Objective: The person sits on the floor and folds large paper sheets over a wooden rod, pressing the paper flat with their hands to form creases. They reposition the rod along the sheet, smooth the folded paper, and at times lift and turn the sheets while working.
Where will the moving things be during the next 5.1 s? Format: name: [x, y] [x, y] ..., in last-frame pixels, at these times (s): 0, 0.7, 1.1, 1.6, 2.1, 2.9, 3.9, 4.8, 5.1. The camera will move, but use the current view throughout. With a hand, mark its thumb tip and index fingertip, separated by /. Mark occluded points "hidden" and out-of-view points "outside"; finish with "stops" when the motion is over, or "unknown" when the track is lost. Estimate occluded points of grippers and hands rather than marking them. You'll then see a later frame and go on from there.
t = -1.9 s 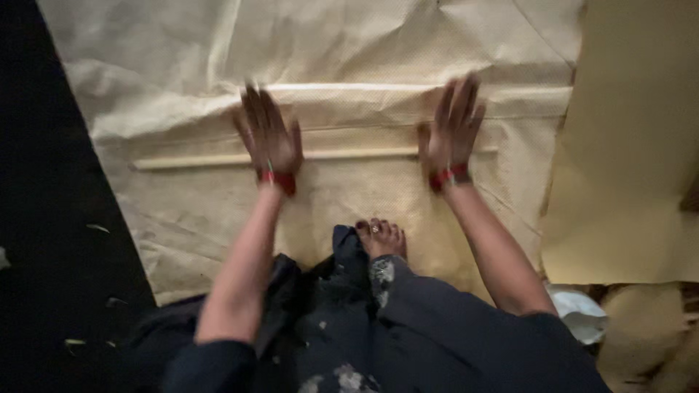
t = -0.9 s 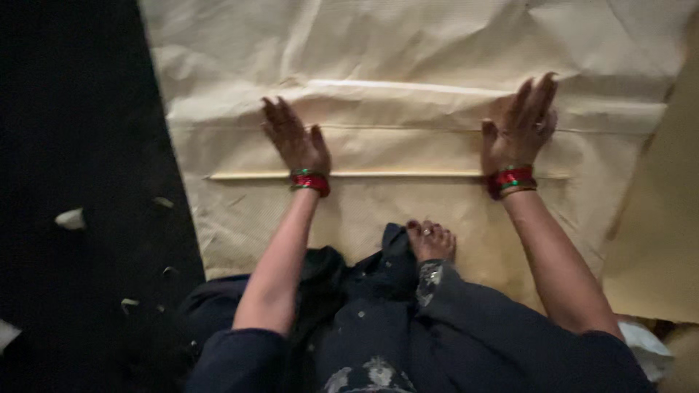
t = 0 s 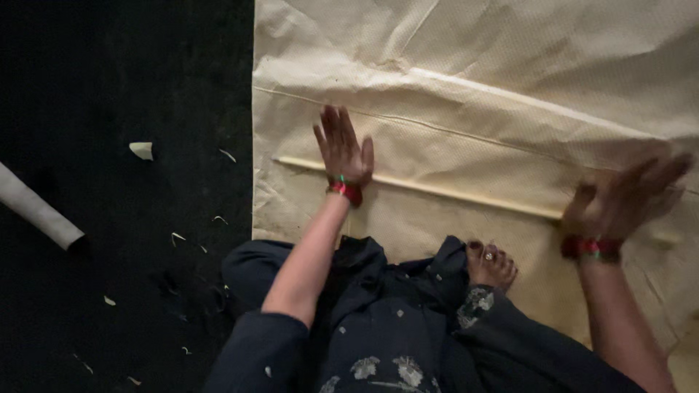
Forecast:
thin rod rolled in tan paper: [464, 198] [449, 210] [459, 168] [439, 209] [439, 209] [467, 175] [468, 170] [468, 169] [471, 155]
left hand: [368, 136]/[338, 107] [386, 185]/[364, 158] [403, 94]/[374, 62] [395, 193]/[381, 168] [448, 231]/[443, 225] [263, 207]/[257, 196] [378, 101]/[350, 71] [430, 118]/[420, 79] [434, 95]/[415, 53]
right hand: [586, 181]/[657, 153] [558, 240]/[627, 233] [580, 169]/[651, 136] [563, 241]/[602, 194] [474, 266]/[490, 206] [568, 205]/[595, 187] [618, 148]/outside [599, 172]/[676, 142] [611, 149]/[696, 121]

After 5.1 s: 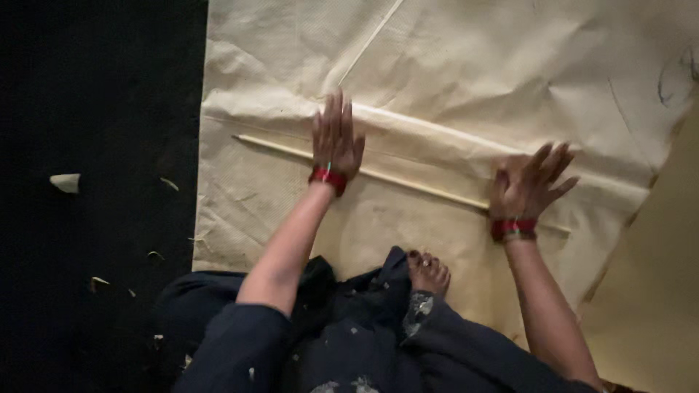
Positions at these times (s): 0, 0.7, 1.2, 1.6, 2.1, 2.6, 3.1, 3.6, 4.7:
thin rod rolled in tan paper: [399, 182] [387, 210] [392, 195] [389, 218] [399, 181] [389, 219] [396, 177] [372, 218] [368, 222]
left hand: [364, 133]/[347, 99] [311, 178]/[293, 152] [319, 172]/[296, 146] [342, 199]/[320, 174] [364, 116]/[342, 85] [342, 205]/[327, 186] [332, 120]/[307, 91] [321, 219]/[303, 194] [331, 213]/[316, 206]
right hand: [500, 174]/[549, 152] [474, 191]/[511, 165] [467, 196]/[504, 159] [459, 234]/[485, 212] [478, 173]/[512, 143] [459, 246]/[491, 224] [480, 152]/[519, 122] [469, 241]/[502, 216] [450, 251]/[483, 225]

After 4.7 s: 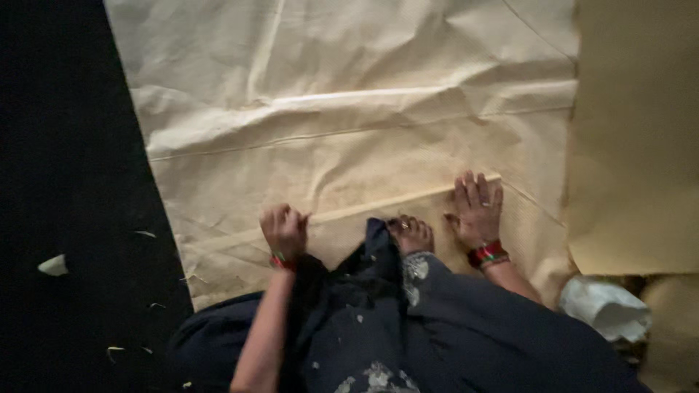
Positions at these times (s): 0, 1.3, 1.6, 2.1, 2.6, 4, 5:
thin rod rolled in tan paper: [349, 211] [357, 236] [358, 212] [363, 185] [373, 220] [476, 119] [359, 261]
left hand: [311, 214]/[295, 213] [308, 234]/[279, 218] [296, 192]/[266, 168] [301, 200]/[276, 191] [284, 214]/[252, 198] [423, 159]/[404, 160] [321, 319]/[312, 314]
right hand: [435, 211]/[456, 174] [466, 222]/[495, 196] [452, 182]/[484, 149] [443, 188]/[464, 150] [468, 180]/[500, 155] outside [594, 56]/[518, 132]

